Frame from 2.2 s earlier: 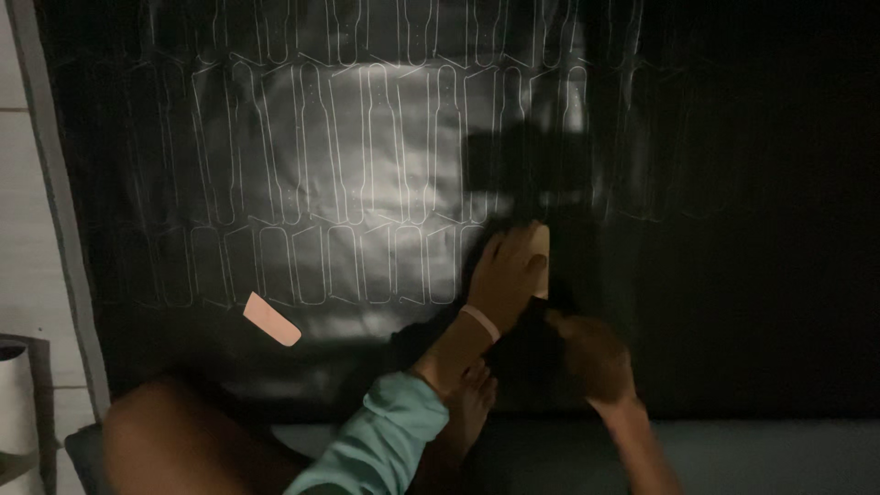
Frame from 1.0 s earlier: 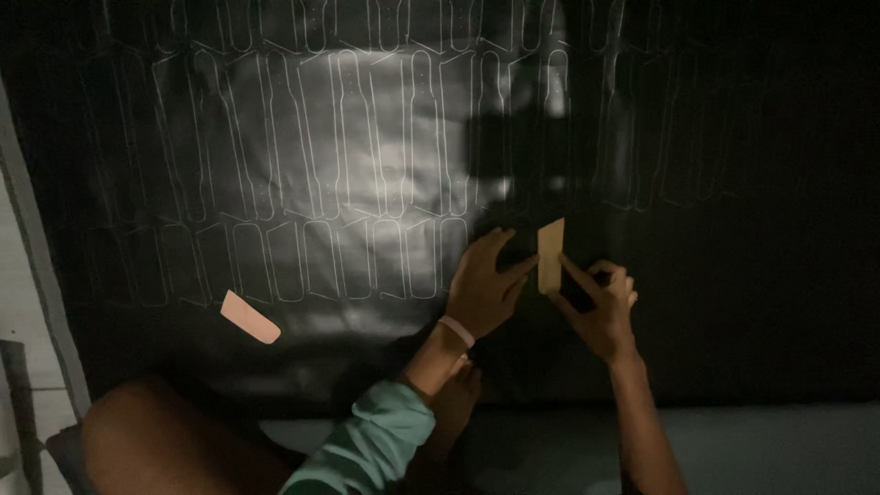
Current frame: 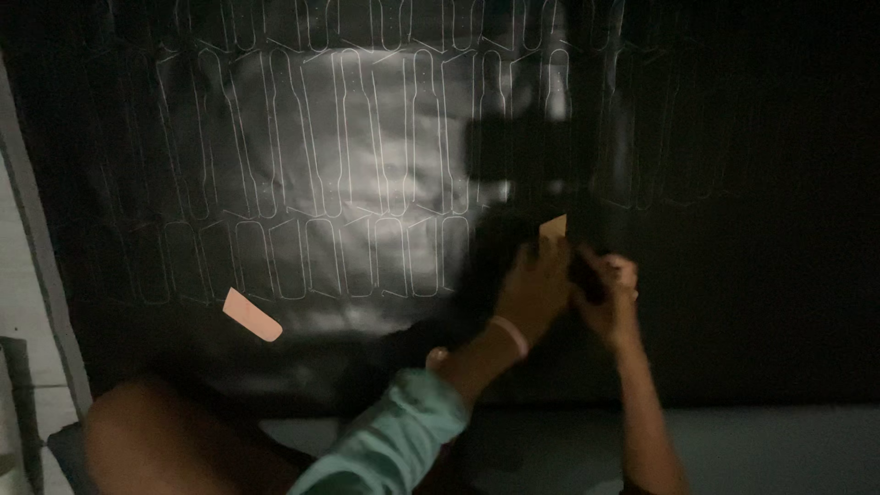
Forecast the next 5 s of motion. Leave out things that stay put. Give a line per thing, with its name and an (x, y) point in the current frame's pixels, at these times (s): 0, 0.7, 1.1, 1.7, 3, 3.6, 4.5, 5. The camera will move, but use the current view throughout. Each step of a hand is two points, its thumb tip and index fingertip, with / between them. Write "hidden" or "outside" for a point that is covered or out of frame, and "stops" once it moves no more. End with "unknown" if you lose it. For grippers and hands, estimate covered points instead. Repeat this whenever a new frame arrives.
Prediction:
pink paper template: (553, 242) (556, 249) (552, 246) (553, 248) (548, 251) (574, 257) (540, 279) (540, 279)
thin marking pen: hidden hidden (594, 215) hidden (560, 293) hidden hidden hidden
left hand: (567, 282)/(565, 248) (573, 334)/(575, 307) (569, 292)/(571, 262) (545, 272)/(553, 256) (536, 265)/(544, 256) (569, 290)/(574, 290) (553, 390)/(562, 357) (558, 403)/(556, 393)
right hand: (567, 295)/(582, 254) (585, 290)/(560, 261) (603, 241)/(584, 224) (624, 275)/(617, 257) (578, 315)/(563, 302) (645, 358)/(643, 359) (602, 360)/(614, 351) (552, 337)/(560, 307)

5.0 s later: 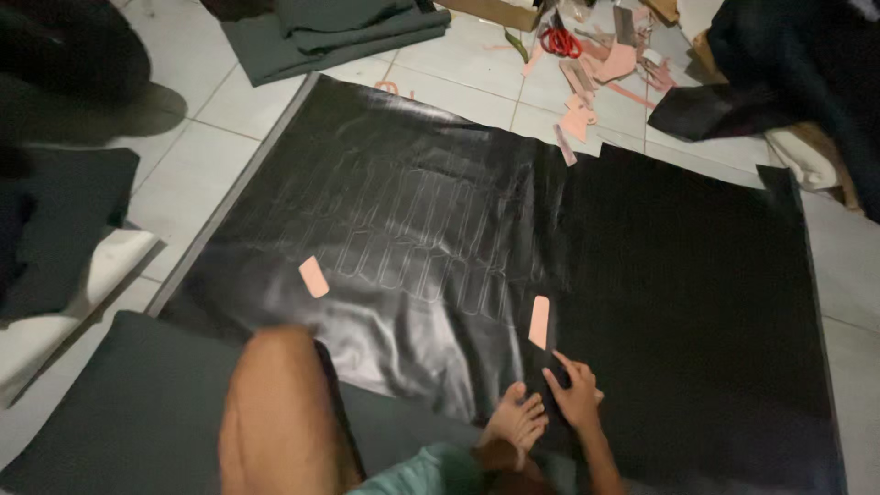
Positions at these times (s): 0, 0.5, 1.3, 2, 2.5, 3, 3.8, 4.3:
pink paper template: (539, 322) (533, 314) (540, 306) (542, 307) (538, 320) (536, 312) (547, 295) (557, 302)
thin marking pen: hidden hidden hidden hidden (543, 305) (559, 270) (535, 342) hidden
left hand: (539, 412)/(538, 410) (524, 352)/(525, 351) (511, 302)/(533, 294) (526, 321)/(532, 302) (549, 371)/(556, 346) (562, 340)/(557, 317) (538, 304)/(540, 297) (553, 334)/(558, 329)
right hand: (543, 372)/(555, 351) (533, 347)/(547, 325) (536, 343)/(549, 328) (537, 346)/(552, 330) (547, 322)/(536, 317) (573, 287)/(558, 273) (550, 364)/(537, 345) (592, 364)/(589, 359)

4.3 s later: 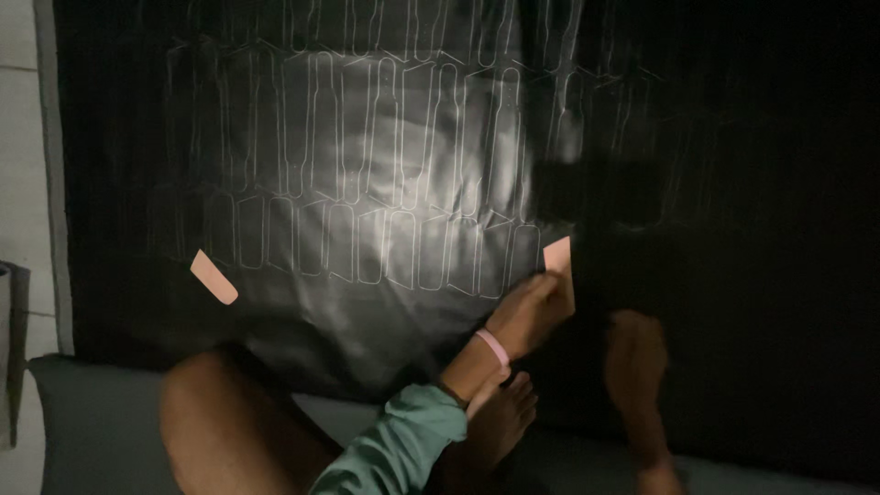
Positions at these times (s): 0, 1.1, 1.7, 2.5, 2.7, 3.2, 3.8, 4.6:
thin marking pen: hidden hidden hidden (571, 272) (579, 262) (604, 232) (567, 313) (585, 303)
left hand: (560, 313)/(566, 307) (530, 292)/(545, 261) (536, 290)/(545, 260) (592, 340)/(591, 318) (581, 331)/(580, 307) (576, 308)/(574, 282) (544, 280)/(551, 267) (549, 282)/(552, 267)
right hand: (618, 320)/(613, 312) (551, 312)/(575, 277) (550, 309)/(574, 276) (565, 285)/(554, 304) (569, 294)/(557, 284) (626, 237)/(606, 233) (591, 333)/(570, 316) (611, 329)/(593, 308)

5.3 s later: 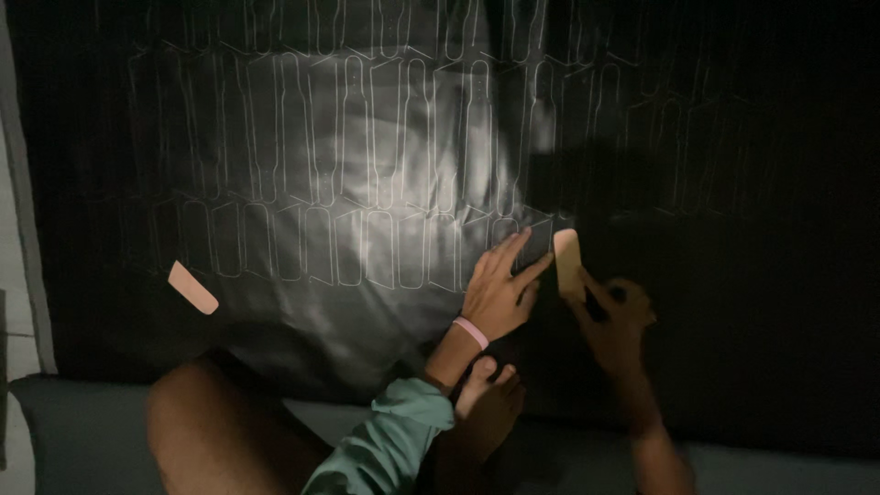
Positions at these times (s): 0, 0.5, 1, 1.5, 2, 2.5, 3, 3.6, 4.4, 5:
pink paper template: (568, 265) (566, 257) (566, 255) (564, 255) (564, 241) (565, 248) (564, 244) (566, 252) (586, 257) (578, 252)
thin marking pen: hidden hidden hidden hidden hidden hidden (594, 222) (571, 298) hidden hidden
left hand: (532, 287)/(550, 254) (532, 286)/(554, 253) (530, 285)/(554, 252) (532, 286)/(554, 252) (569, 276)/(568, 251) (607, 325)/(610, 290) (589, 281)/(590, 253) (557, 255)/(567, 230) (574, 293)/(573, 278) (537, 276)/(563, 253)
right hand: (569, 303)/(583, 274) (568, 303)/(576, 269) (567, 300)/(576, 267) (567, 299)/(577, 268) (607, 275)/(622, 253) (570, 267)/(570, 289) (618, 247)/(598, 226) (592, 327)/(578, 309) (586, 310)/(608, 267) (574, 302)/(594, 261)

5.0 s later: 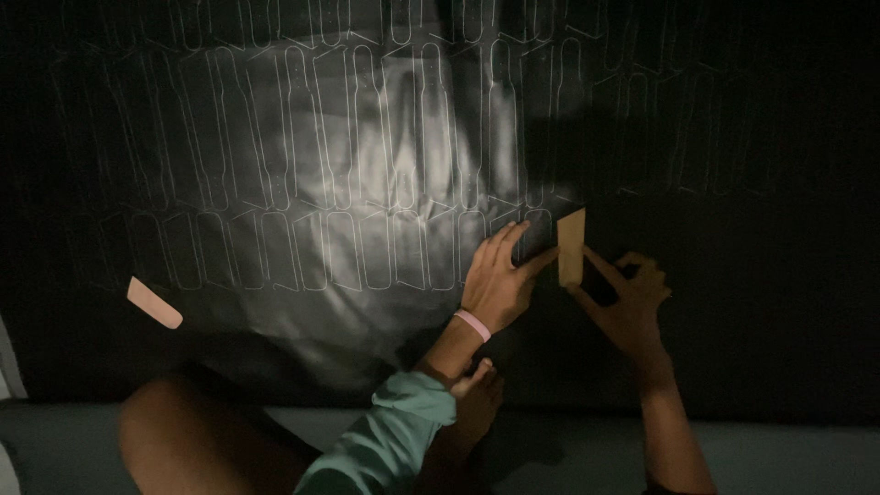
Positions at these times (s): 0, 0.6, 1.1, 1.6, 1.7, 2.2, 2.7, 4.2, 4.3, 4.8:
pink paper template: (571, 247) (570, 246) (565, 240) (563, 245) (562, 245) (565, 230) (574, 243) (690, 423) stops
thin marking pen: hidden hidden hidden (575, 216) (574, 217) (604, 209) (578, 297) hidden hidden hidden
left hand: (531, 273)/(556, 250) (550, 277)/(562, 249) (584, 306)/(596, 281) (580, 300)/(594, 275) (593, 296)/(594, 266) (565, 271)/(565, 260) (556, 262)/(563, 246) (630, 379)/(617, 349) (663, 399)/(639, 377) (587, 361)/(626, 361)
right hand: (569, 298)/(587, 256) (570, 296)/(588, 254) (590, 265)/(580, 265) (574, 254)/(566, 230) (575, 253)/(567, 219) (627, 229)/(605, 214) (605, 317)/(582, 301) (666, 337)/(675, 337) (661, 330)/(673, 327) (604, 319)/(618, 286)

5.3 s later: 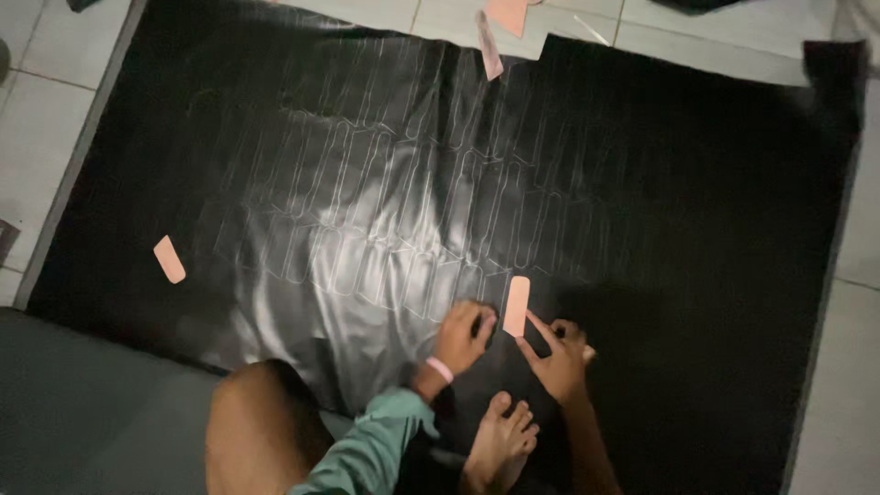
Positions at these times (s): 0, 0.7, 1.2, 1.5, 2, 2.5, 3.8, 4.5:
pink paper template: (517, 305) (522, 266) (522, 256) (517, 260) (513, 264) (510, 258) (531, 247) (525, 251)
thin marking pen: hidden hidden hidden hidden (522, 287) (528, 260) hidden hidden
left hand: (492, 319)/(489, 316) (492, 306)/(512, 288) (497, 306)/(508, 287) (502, 317)/(510, 296) (522, 329)/(532, 314) (517, 326)/(529, 309) (531, 322)/(536, 319) (495, 305)/(516, 291)
right hand: (521, 344)/(531, 315) (520, 338)/(531, 310) (519, 341)/(531, 311) (519, 336)/(533, 307) (516, 300)/(509, 295) (539, 271)/(530, 268) (589, 344)/(585, 341) (527, 338)/(546, 304)

